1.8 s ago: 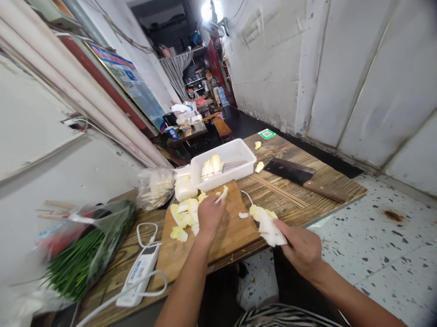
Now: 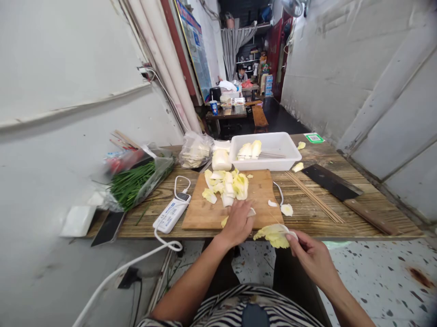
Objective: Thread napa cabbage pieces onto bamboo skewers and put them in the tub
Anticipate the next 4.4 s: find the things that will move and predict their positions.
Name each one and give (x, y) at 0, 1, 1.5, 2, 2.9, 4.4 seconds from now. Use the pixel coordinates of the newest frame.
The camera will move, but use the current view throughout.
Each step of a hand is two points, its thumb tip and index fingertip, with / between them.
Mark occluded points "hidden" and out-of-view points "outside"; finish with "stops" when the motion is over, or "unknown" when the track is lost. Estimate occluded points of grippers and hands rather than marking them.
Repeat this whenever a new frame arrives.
bamboo skewer with cabbage pieces: (274, 235) (284, 244) (272, 240) (276, 242) (274, 240) (271, 241)
long narrow cabbage leaf: (249, 213) (262, 183) stops
cabbage leaf with wide white stem: (240, 186) (240, 186) (240, 186) (240, 186) (240, 186) (243, 203)
left hand: (249, 216)/(256, 201) (234, 186)/(235, 179) (219, 190)/(225, 182) (221, 183)/(224, 177) (214, 173)/(217, 168) (239, 214)/(238, 211)
right hand: (288, 236)/(290, 248) (297, 247)/(300, 257) (286, 243)/(286, 249) (290, 244)/(284, 241) (289, 243)/(284, 246) (286, 240)/(281, 241)

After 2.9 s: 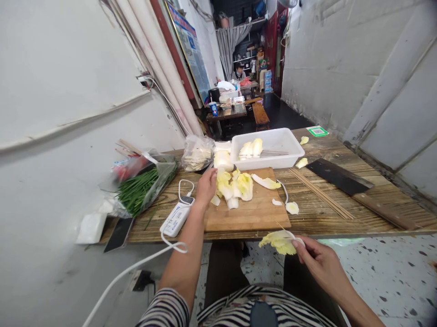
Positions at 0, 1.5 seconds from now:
cabbage leaf with wide white stem: (245, 187) (247, 203)
left hand: (216, 175)/(218, 170) (243, 215)/(242, 212)

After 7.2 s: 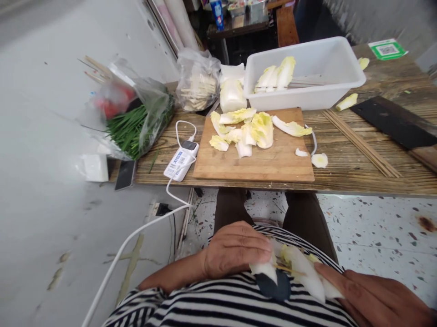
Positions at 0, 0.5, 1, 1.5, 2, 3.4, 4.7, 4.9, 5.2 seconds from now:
bamboo skewer with cabbage pieces: hidden (304, 273) (297, 250) (290, 216) (292, 214) (309, 212) (296, 164) (282, 167) (275, 169)
cabbage leaf with wide white stem: (265, 264) (269, 271) (272, 249) (269, 203) (272, 191) (296, 207) (282, 156) (269, 161) (268, 160)
left hand: (265, 269)/(274, 261) (269, 277)/(280, 270) (280, 251)/(282, 246) (286, 202)/(282, 190) (284, 202)/(281, 175) (290, 201)/(294, 197) (267, 170)/(255, 145) (268, 174)/(265, 158) (259, 163)/(267, 159)

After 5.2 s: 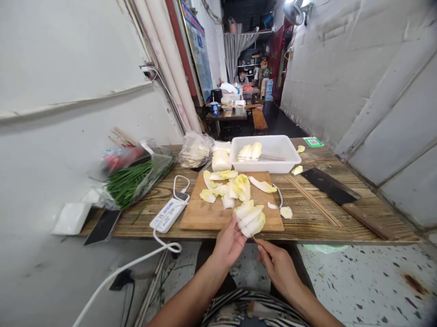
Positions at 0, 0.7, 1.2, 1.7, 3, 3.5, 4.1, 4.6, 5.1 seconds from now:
bamboo skewer with cabbage pieces: (250, 219) (258, 217) (282, 211) (281, 218) (259, 217) stops
cabbage leaf with wide white stem: (244, 211) (254, 208) (279, 199) (275, 207) (252, 210) stops
short yellow-tipped cabbage piece: (221, 190) (221, 190) hidden hidden (216, 216) (216, 219) (219, 212) (213, 190) (216, 189)
left hand: (237, 214)/(244, 210) (242, 217)/(245, 210) (231, 198)/(231, 190) (233, 199)/(235, 188) (218, 210)/(215, 204) (218, 213)/(217, 207) (220, 210)/(219, 200) (209, 198)/(208, 187) unknown
right hand: (259, 246)/(251, 242) (270, 249)/(264, 244) (294, 251)/(290, 240) (297, 253)/(288, 245) (275, 244)/(270, 242) (274, 242)/(268, 239) (272, 241)/(267, 236) (272, 240)/(267, 237) (272, 237)/(269, 236)

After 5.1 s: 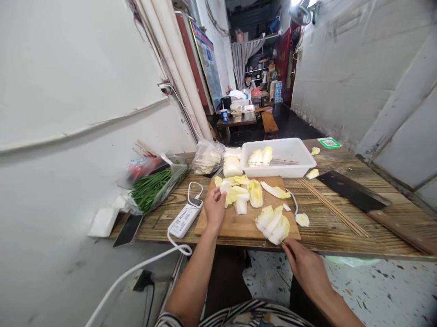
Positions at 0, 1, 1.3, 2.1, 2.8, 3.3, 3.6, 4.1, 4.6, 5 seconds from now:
bamboo skewer with cabbage pieces: (273, 224) (276, 224) (277, 223) (283, 219) (286, 221) (293, 224) stops
broad pale cabbage piece: (241, 205) (241, 205) (241, 205) (241, 205) (241, 205) (241, 214) (235, 209) (238, 207) stops
right hand: (287, 246)/(285, 245) (289, 244)/(285, 240) (290, 244)/(286, 241) (303, 234)/(299, 228) (307, 233)/(301, 223) (314, 237)/(310, 227) (314, 240)/(311, 230) (316, 241)/(312, 231) (314, 241)/(309, 231) (312, 240)/(307, 231)

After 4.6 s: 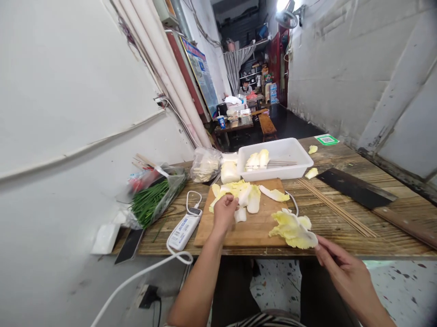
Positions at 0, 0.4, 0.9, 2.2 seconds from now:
left hand: (238, 198)/(237, 200) (220, 198)/(217, 197) (223, 196)/(225, 191) (223, 176)/(232, 179)

